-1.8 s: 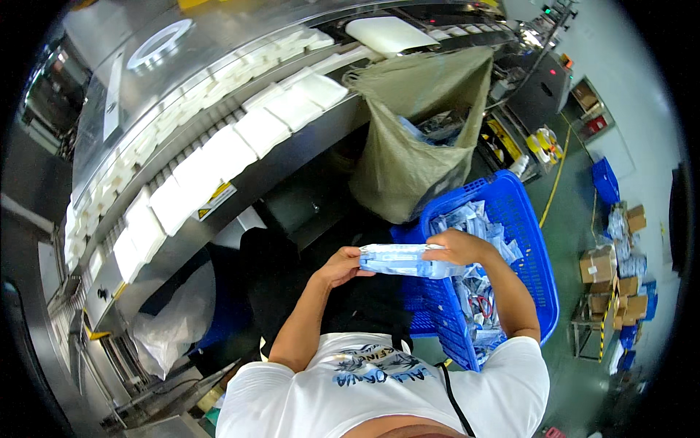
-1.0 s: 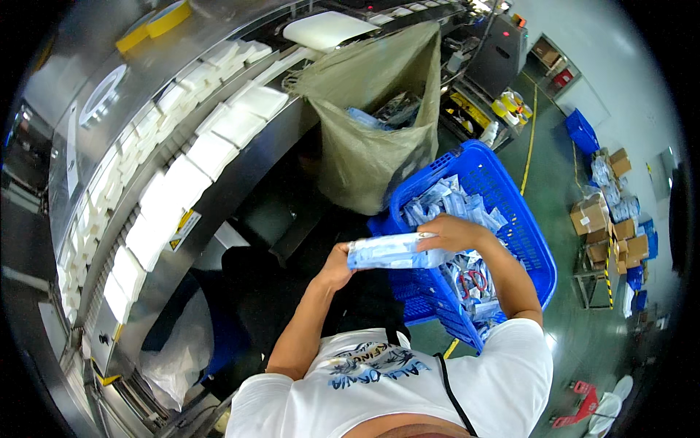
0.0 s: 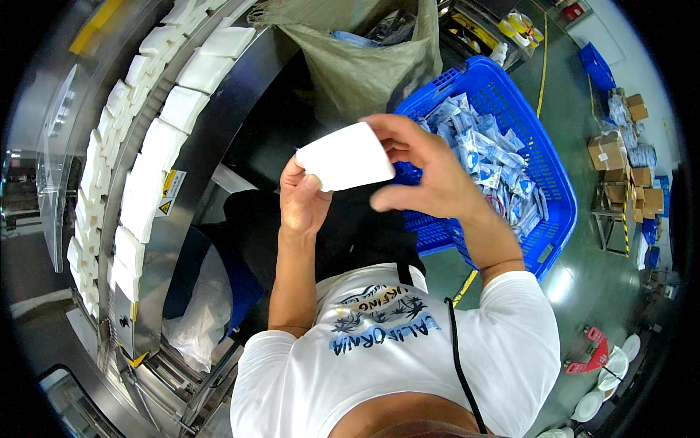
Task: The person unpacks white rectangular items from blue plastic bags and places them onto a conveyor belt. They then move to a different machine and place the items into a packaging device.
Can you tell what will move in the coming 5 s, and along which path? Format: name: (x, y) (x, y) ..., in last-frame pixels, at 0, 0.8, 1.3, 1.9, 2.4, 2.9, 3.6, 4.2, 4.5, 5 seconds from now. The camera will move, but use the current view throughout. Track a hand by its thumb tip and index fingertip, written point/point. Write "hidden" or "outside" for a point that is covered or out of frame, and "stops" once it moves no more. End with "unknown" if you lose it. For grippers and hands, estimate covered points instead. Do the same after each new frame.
long light-blue plastic wrapper strip: (477, 157) hidden hidden hidden hidden hidden (462, 136) (436, 125) (513, 154) (529, 148)
white folded wipe stack: (346, 157) (291, 190) (278, 212) (197, 205) (131, 172) hidden hidden hidden hidden hidden
left hand: (310, 179)/(320, 146) (232, 201)/(275, 175) (255, 220)/(254, 193) (184, 230)/(181, 213) (233, 247)/(231, 233) (312, 222)/(314, 209) (458, 182)/(452, 144) (444, 128)/(436, 113) (427, 95)/(442, 99) (448, 117)/(463, 124)
right hand: (381, 184)/(373, 127) (318, 201)/(307, 181) (310, 195)/(294, 159) (201, 184)/(200, 171) (128, 149)/(137, 140) (484, 118)/(478, 97) (458, 155)/(463, 149) (485, 166)/(485, 154) (549, 172)/(554, 170) (563, 136)/(576, 145)

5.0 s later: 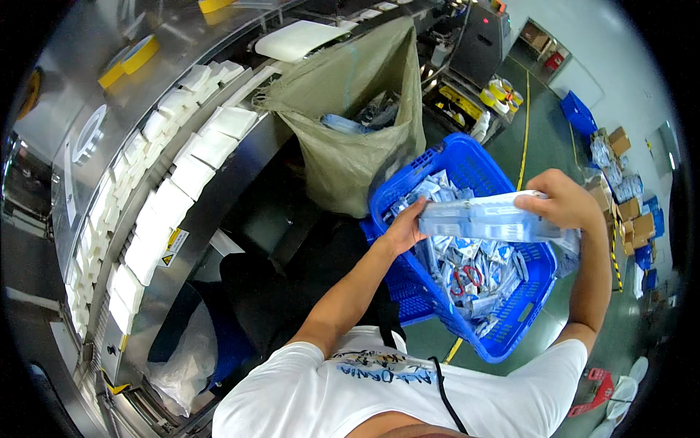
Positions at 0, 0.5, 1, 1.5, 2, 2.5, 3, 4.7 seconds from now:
long light-blue plastic wrapper strip: (494, 219) (493, 214) (503, 208) (442, 235) (424, 234) stops
white folded wipe stack: hidden hidden hidden (362, 214) (317, 229) (292, 248) (267, 255) (79, 235)
left hand: (423, 197)/(437, 202) (420, 208)/(429, 208) (407, 203)/(419, 202) (347, 204)/(345, 197) (287, 218)/(302, 207) (272, 277)/(266, 227) (251, 271)/(250, 250) (208, 330)/(202, 315)
right hand: (519, 205)/(536, 209) (521, 184)/(540, 191) (529, 180)/(550, 192) (472, 235)/(470, 235) (434, 225)/(436, 211) (322, 251)/(310, 249) (305, 241)/(292, 207) (76, 238)/(83, 232)

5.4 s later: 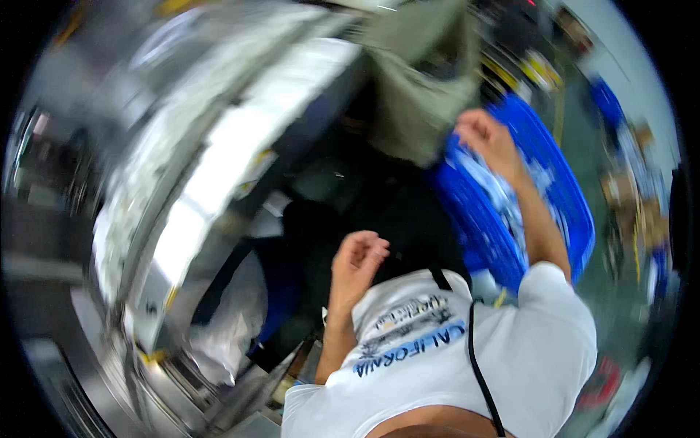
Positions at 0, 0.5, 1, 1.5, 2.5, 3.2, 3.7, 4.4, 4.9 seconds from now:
long light-blue plastic wrapper strip: (473, 178) (473, 178) (502, 129) (456, 127) (527, 171) (518, 148) (525, 122) (539, 119) (557, 8)
left hand: (377, 246)/(374, 234) (448, 235)/(446, 224) (491, 218)/(482, 183) (497, 144)/(500, 141) (426, 155)/(429, 147) (400, 167)/(413, 160) (400, 167)/(423, 164) (406, 172)/(417, 165) (391, 165)/(393, 160)
right hand: (460, 135)/(457, 123) (491, 204)/(502, 179) (505, 148)/(500, 147) (506, 199)/(501, 157) (608, 188)/(618, 186) (594, 125)/(617, 113) (576, 94)/(608, 75) (621, 75)/(621, 50) unknown

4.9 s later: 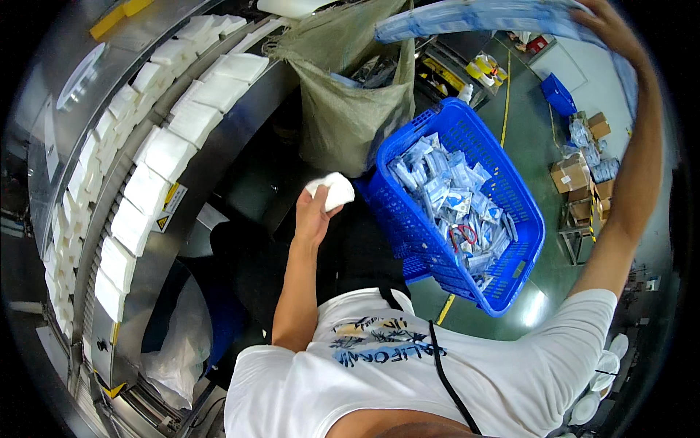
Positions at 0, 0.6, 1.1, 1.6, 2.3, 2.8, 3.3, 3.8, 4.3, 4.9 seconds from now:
long light-blue plastic wrapper strip: (514, 15) (437, 53) (390, 58) (354, 69) stops
white folded wipe stack: (331, 191) (347, 216) (327, 216) (325, 206) (258, 230) (264, 229) (275, 224) (297, 239) (294, 230) (296, 231)
left hand: (323, 186)/(327, 180) (343, 210)/(341, 202) (321, 212)/(319, 205) (315, 201)/(312, 194) (239, 237)/(242, 218) (276, 243)/(244, 221) (288, 230)/(249, 203) (295, 246)/(281, 232) (292, 249)/(297, 247) (291, 231)/(278, 218)
right hand: (577, 15)/(569, 5) (380, 75)/(375, 69) (340, 92)/(329, 85) (363, 95)/(355, 93) (275, 234)/(265, 207) (273, 202)/(268, 198) (289, 227)/(270, 182) (310, 253)/(296, 221) (318, 215)/(287, 201) (307, 238)/(299, 210)

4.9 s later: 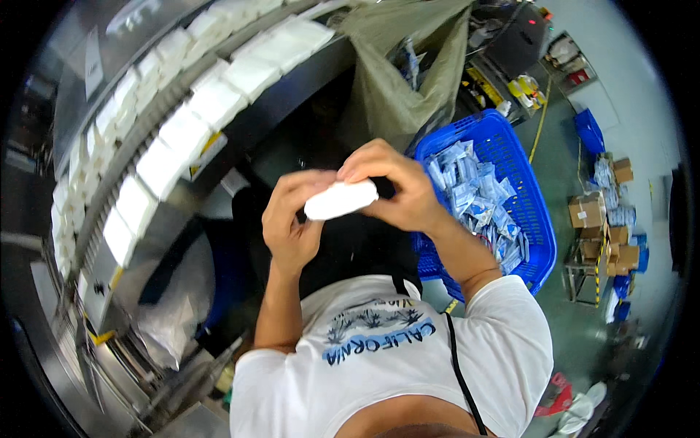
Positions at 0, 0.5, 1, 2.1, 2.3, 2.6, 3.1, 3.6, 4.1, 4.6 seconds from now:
white folded wipe stack: (341, 199) (333, 189) (329, 191) (207, 217) (124, 172) (87, 123) hidden hidden hidden hidden
left hand: (334, 199)/(326, 183) (334, 214)/(310, 172) (322, 206)/(311, 183) (188, 234)/(172, 210) (154, 258)/(152, 236) (184, 270)/(175, 253) (206, 261)/(195, 245) (308, 249)/(305, 233) (339, 239)/(339, 230) (341, 239)/(342, 231)
right hand: (351, 208)/(351, 178) (356, 192)/(356, 168) (344, 178)/(340, 157) (220, 213)/(219, 201) (126, 162)/(137, 156) (84, 122)/(98, 121) (102, 130)/(113, 124) (358, 136)/(355, 126) (444, 170)/(447, 166) (435, 207)/(444, 202)

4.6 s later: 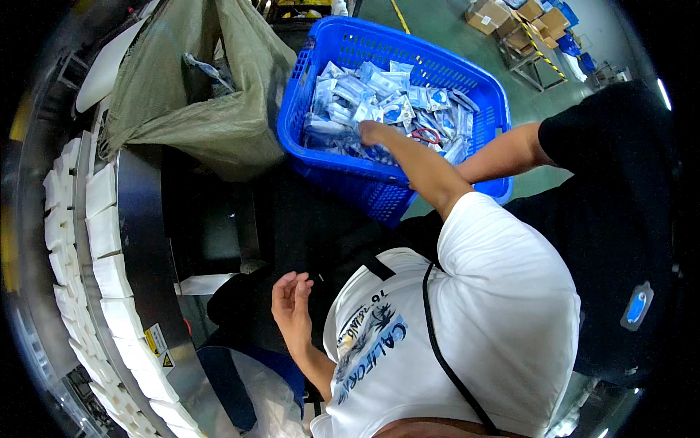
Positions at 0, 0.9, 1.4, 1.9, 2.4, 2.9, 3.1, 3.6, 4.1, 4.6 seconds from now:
blue plastic wrapper with whale print: hidden (327, 162) (287, 269) (299, 265) (281, 230) (287, 211) (287, 214) (351, 96) (373, 131) hidden
white folded wipe stack: hidden hidden hidden hidden hidden hidden hidden (285, 135) (293, 163) (288, 202)
left hand: (301, 283)/(297, 274) (344, 193)/(341, 185) (271, 348)/(263, 322) (286, 304)/(281, 288) (243, 252)/(257, 232) (252, 228)/(268, 210) (253, 238)/(261, 223) (278, 131)/(269, 137) (263, 165)/(273, 149) (288, 207)/(257, 195)
right hand: (358, 147)/(362, 134) (316, 104)/(312, 115) (338, 195)/(298, 172) (334, 229)/(282, 221) (324, 217)/(263, 227) (313, 203)/(285, 218) (329, 199)/(286, 205) (400, 84)/(375, 69) (423, 122)/(415, 102) (331, 164)/(298, 148)

